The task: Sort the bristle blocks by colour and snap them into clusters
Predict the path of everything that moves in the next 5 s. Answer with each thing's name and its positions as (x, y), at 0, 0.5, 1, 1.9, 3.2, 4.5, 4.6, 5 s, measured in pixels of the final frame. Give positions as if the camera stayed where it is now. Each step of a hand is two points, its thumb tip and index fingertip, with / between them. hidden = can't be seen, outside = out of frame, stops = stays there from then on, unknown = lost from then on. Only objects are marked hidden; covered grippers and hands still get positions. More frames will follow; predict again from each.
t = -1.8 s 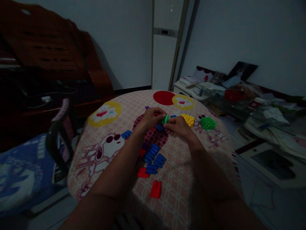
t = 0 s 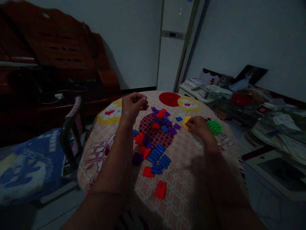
purple bristle block: (172, 132) (172, 130) (192, 126) (198, 137) (196, 136) stops
left hand: (147, 99)/(146, 99) (148, 96)/(146, 98) (168, 116)/(170, 117) (168, 125)/(173, 122) (191, 138)/(189, 132) (184, 128)/(186, 125) (182, 128)/(183, 130) (181, 132)/(181, 130)
right hand: (187, 124)/(187, 127) (172, 131)/(175, 130) (187, 130)/(188, 129) (200, 129)/(201, 139) (197, 130)/(197, 139) stops

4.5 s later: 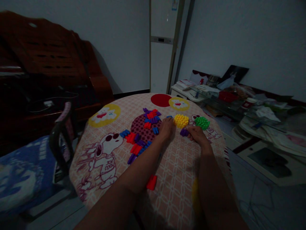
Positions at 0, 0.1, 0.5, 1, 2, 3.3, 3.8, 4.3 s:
purple bristle block: hidden hidden (171, 127) (181, 131) hidden hidden hidden hidden
purple bristle block: hidden hidden hidden hidden hidden (171, 126) (179, 130) (180, 132)
left hand: (174, 125)/(176, 123) (173, 126)/(173, 128) (172, 129)/(172, 128) (181, 135)/(182, 129) (160, 125)/(160, 122) (169, 128)/(175, 123) (177, 133)/(180, 127) (177, 134)/(180, 129)

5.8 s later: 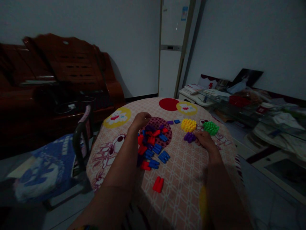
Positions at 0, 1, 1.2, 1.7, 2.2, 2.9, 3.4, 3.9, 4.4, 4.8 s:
purple bristle block: hidden (177, 132) (179, 134) (185, 139) (188, 137) hidden hidden hidden hidden hidden
left hand: (148, 121)/(151, 119) (175, 131)/(178, 129) (186, 138)/(188, 138) (180, 137)/(183, 134) (185, 139)/(186, 137) (165, 128)/(165, 126) (187, 136)/(191, 131) (195, 136)/(197, 135) (199, 138)/(198, 137) (175, 121)/(177, 117)

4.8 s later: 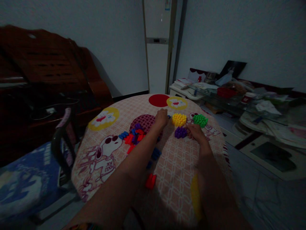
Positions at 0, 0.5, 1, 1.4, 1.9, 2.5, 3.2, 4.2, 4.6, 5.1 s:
purple bristle block: (162, 118) (165, 118) (183, 131) hidden hidden hidden hidden hidden hidden hidden
left hand: (165, 117)/(167, 113) (166, 119)/(165, 118) (183, 135)/(183, 133) (184, 136)/(187, 135) (161, 126)/(162, 123) (141, 123)/(141, 124) (178, 134)/(185, 132) (187, 136)/(187, 134) (152, 113)/(152, 108) (140, 128)/(137, 125)

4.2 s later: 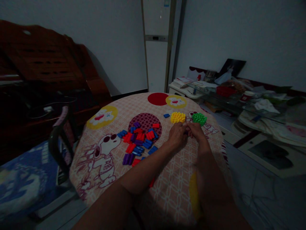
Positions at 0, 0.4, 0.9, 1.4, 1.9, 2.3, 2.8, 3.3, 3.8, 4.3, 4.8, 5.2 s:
purple bristle block: hidden hidden hidden (165, 126) (175, 133) (175, 134) (177, 135) hidden hidden hidden hidden hidden
left hand: (186, 135)/(186, 133) (151, 112)/(151, 107) (138, 126)/(136, 124) (163, 127)/(166, 121) (175, 138)/(175, 134) (176, 141)/(175, 137) (179, 142)/(177, 141) (147, 127)/(148, 128) (135, 139)/(137, 137) (176, 136)/(178, 133) (186, 137)/(187, 135) (169, 129)/(171, 126)

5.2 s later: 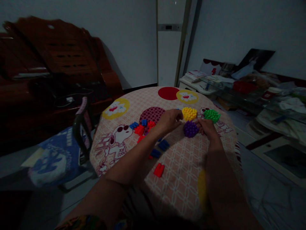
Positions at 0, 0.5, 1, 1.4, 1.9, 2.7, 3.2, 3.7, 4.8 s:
purple bristle block: (139, 149) (139, 149) (139, 149) (139, 149) (139, 149) (139, 149) (139, 149) (140, 149) (200, 117)
left hand: (179, 123)/(182, 120) (148, 136)/(150, 135) (148, 126)/(151, 126) (193, 130)/(196, 129) (203, 131)/(202, 131) (148, 139)/(150, 140) (135, 154)/(142, 146) (136, 151)/(140, 148) (194, 119)/(196, 116)
right hand: (197, 119)/(195, 123) (197, 118)/(195, 124) (196, 118)/(195, 123) (196, 118)/(196, 124) (198, 118)/(199, 124) (197, 118)/(196, 123) (197, 118)/(196, 123) (201, 116)/(199, 120) (201, 115)/(200, 114)

